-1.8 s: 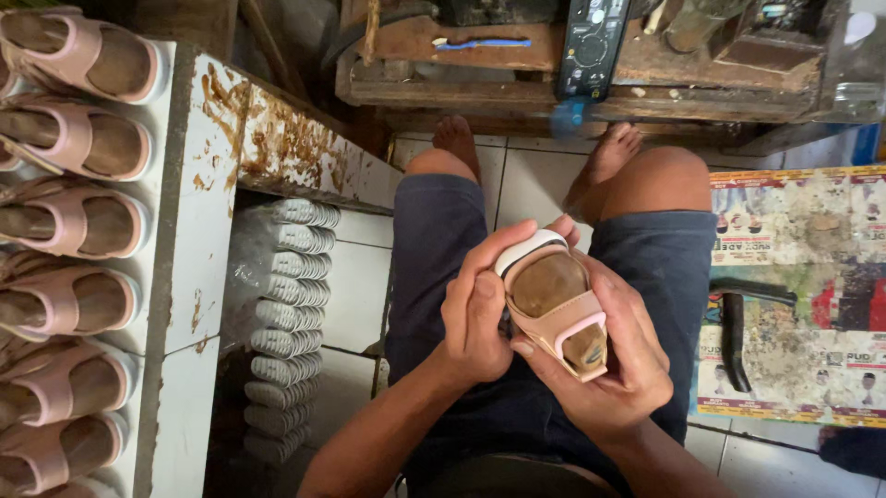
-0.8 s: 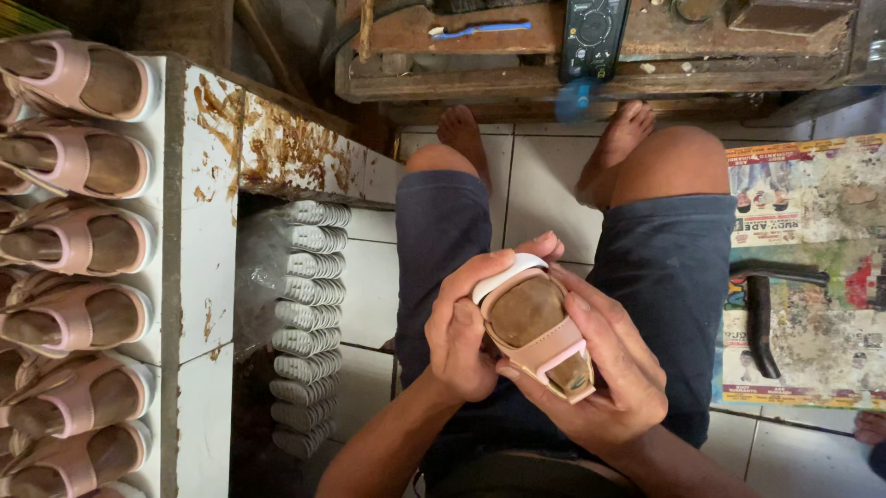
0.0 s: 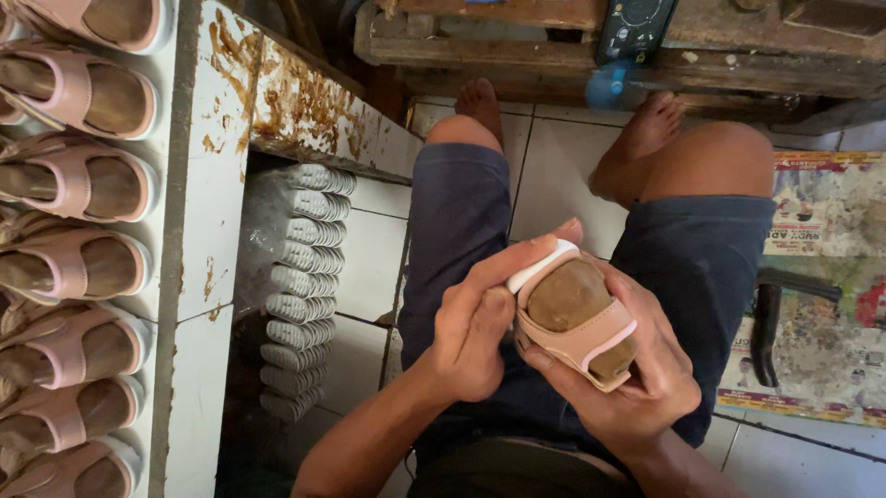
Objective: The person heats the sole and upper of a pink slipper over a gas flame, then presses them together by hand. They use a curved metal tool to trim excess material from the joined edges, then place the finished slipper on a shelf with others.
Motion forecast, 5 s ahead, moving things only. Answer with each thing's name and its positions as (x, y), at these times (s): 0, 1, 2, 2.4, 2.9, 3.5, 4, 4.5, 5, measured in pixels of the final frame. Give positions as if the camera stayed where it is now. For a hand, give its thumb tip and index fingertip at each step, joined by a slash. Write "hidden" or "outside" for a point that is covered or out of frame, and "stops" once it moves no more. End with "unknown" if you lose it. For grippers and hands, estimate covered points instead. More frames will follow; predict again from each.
pink slipper with white sole: (574, 315) (591, 315) (595, 438) (581, 436) (575, 438) (570, 440) (565, 444) (559, 260) (577, 208)
left hand: (499, 291)/(541, 240) (519, 272)/(554, 236) (552, 389)/(594, 376) (543, 387)/(568, 374) (534, 387)/(561, 376) (526, 394)/(557, 388) (553, 452)/(564, 397) (557, 274)/(551, 186) (599, 231)/(554, 141)
right hand: (529, 341)/(606, 268) (573, 355)/(612, 276) (621, 465)/(637, 395) (593, 451)/(618, 392) (588, 444)/(609, 386) (583, 450)/(605, 396) (571, 459)/(606, 373) (555, 355)/(600, 267) (621, 282)/(653, 203)

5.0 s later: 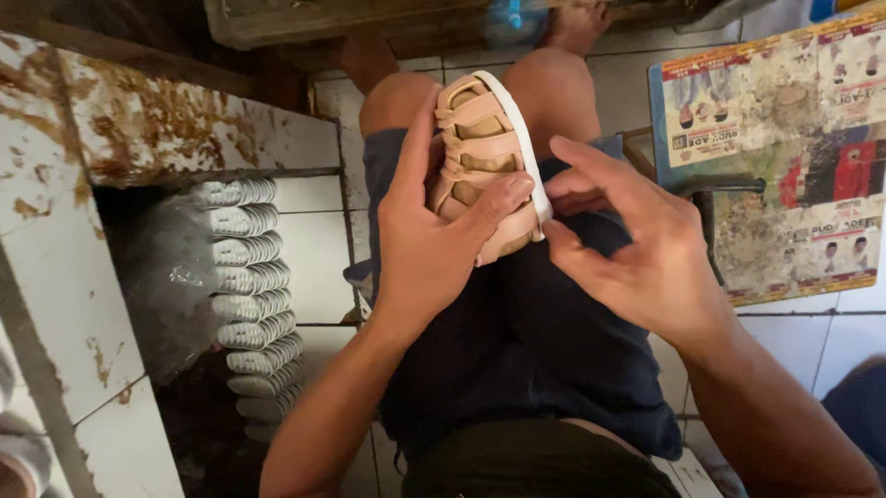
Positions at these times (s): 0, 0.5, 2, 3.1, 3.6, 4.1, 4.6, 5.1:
pink slipper with white sole: (487, 166) (493, 167) (506, 93) (498, 215) (507, 277) (520, 278) (539, 248) (603, 276)
left hand: (515, 186)/(446, 96) (523, 186)/(437, 105) (527, 125)/(505, 6) (438, 212)/(472, 116) (504, 297)/(509, 202) (512, 295)/(510, 200) (582, 291)/(533, 190) (543, 250)/(555, 205)
right hand: (551, 233)/(562, 143) (552, 221)/(559, 144) (545, 114)/(559, 56) (523, 299)/(546, 194) (562, 269)/(558, 202) (605, 259)/(587, 212) (565, 332)/(594, 211) (653, 318)/(623, 191)

